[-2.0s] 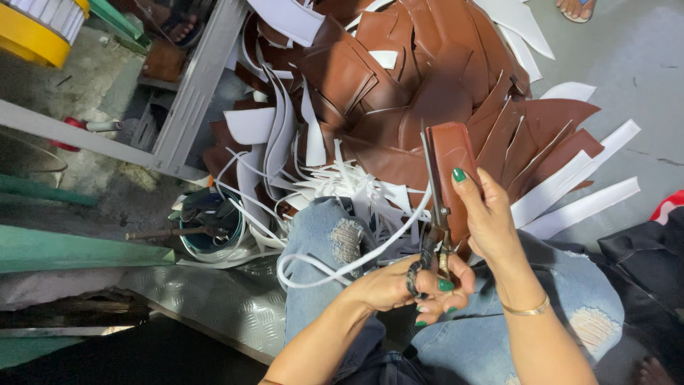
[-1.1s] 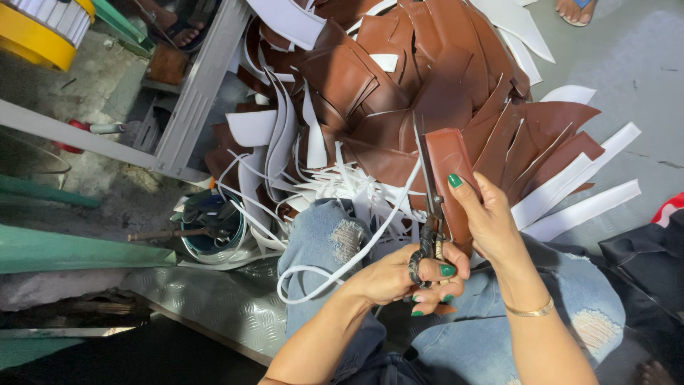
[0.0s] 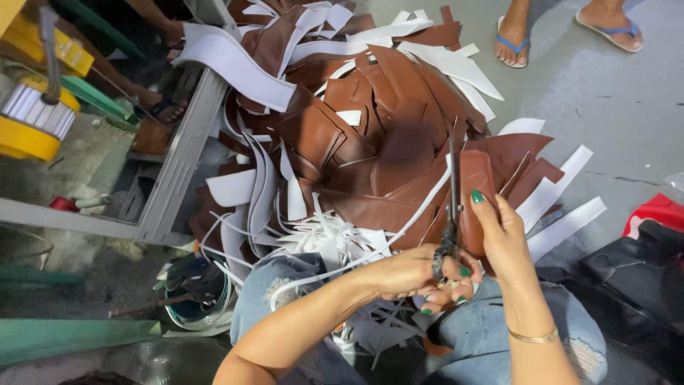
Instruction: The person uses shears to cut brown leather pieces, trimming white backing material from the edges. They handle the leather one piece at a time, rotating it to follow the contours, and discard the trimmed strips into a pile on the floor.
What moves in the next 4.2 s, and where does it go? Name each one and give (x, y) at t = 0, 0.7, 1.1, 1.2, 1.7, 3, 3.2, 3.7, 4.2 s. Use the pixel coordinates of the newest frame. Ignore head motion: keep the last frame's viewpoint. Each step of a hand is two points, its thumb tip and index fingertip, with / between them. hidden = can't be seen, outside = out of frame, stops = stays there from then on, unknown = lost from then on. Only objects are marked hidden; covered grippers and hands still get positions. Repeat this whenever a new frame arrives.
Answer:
narrow brown leather piece: (477, 195) (474, 209) (472, 203) (473, 204) (472, 203) (472, 205) (472, 205) (473, 204) (467, 202)
right hand: (477, 199)/(467, 195) (477, 215)/(467, 209) (476, 209)/(464, 204) stops

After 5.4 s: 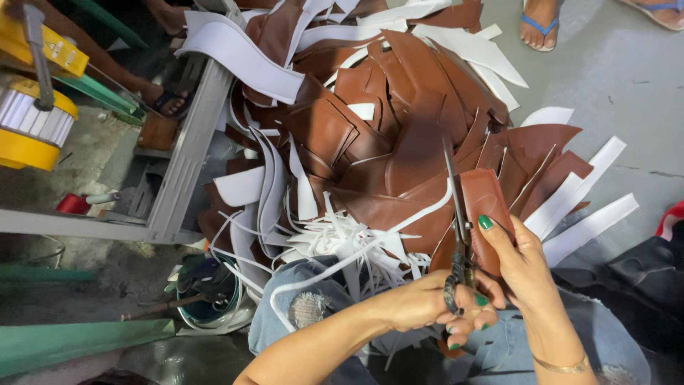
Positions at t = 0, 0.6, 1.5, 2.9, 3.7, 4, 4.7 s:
large metal shears: (461, 228) (454, 226) (405, 192) (275, 100) (329, 67) (374, 85) (397, 274)
narrow brown leather piece: (485, 214) (482, 212) (525, 171) (409, 144) stops
thin white backing strip: (353, 257) (341, 269) (341, 269) hidden hidden hidden hidden
wide brown leather piece with white backing: (244, 56) (244, 56) (244, 56) (230, 73) (280, 67) (405, 119) (509, 201)
left hand: (470, 311)/(493, 308) (471, 299)/(491, 297) (435, 248)/(446, 250) (271, 123)/(270, 116) (330, 93)/(330, 87) (381, 125)/(384, 131) (386, 320)/(396, 287)
right hand: (486, 228)/(477, 219) (490, 228)/(481, 217) (509, 196)/(507, 198) (375, 194)/(399, 165) (370, 185)/(390, 156) (403, 158)/(439, 110) (540, 181)/(539, 160)

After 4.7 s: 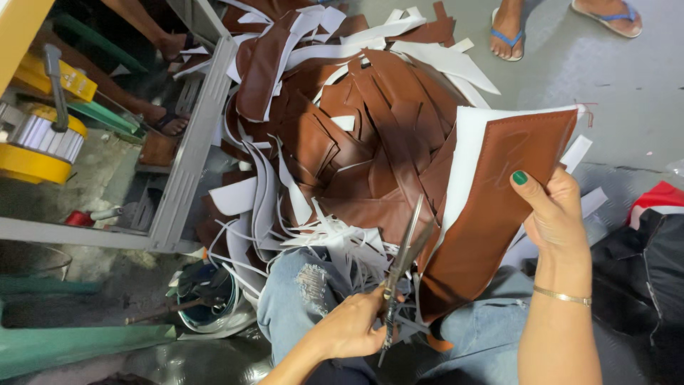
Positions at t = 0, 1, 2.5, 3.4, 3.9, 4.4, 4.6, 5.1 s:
large metal shears: (393, 280) (413, 306) (404, 285) (402, 301) (396, 281) (401, 277) stops
wide brown leather piece with white backing: (492, 198) (487, 219) (464, 216) (450, 238) (446, 218) (439, 218) (438, 220) (432, 228)
left hand: (385, 327)/(394, 294) (397, 346)/(410, 301) (396, 331)/(398, 290) (399, 346)/(397, 305) (391, 323)/(388, 290) (400, 322)/(398, 297) (399, 324)/(412, 291) (405, 324)/(419, 298)
right hand: (519, 178)/(516, 159) (502, 206)/(496, 192) (477, 210)/(475, 196) (462, 230)/(461, 212) (458, 214)/(455, 198) (453, 216)/(451, 203) (451, 216)/(449, 201) (443, 221)/(438, 208)

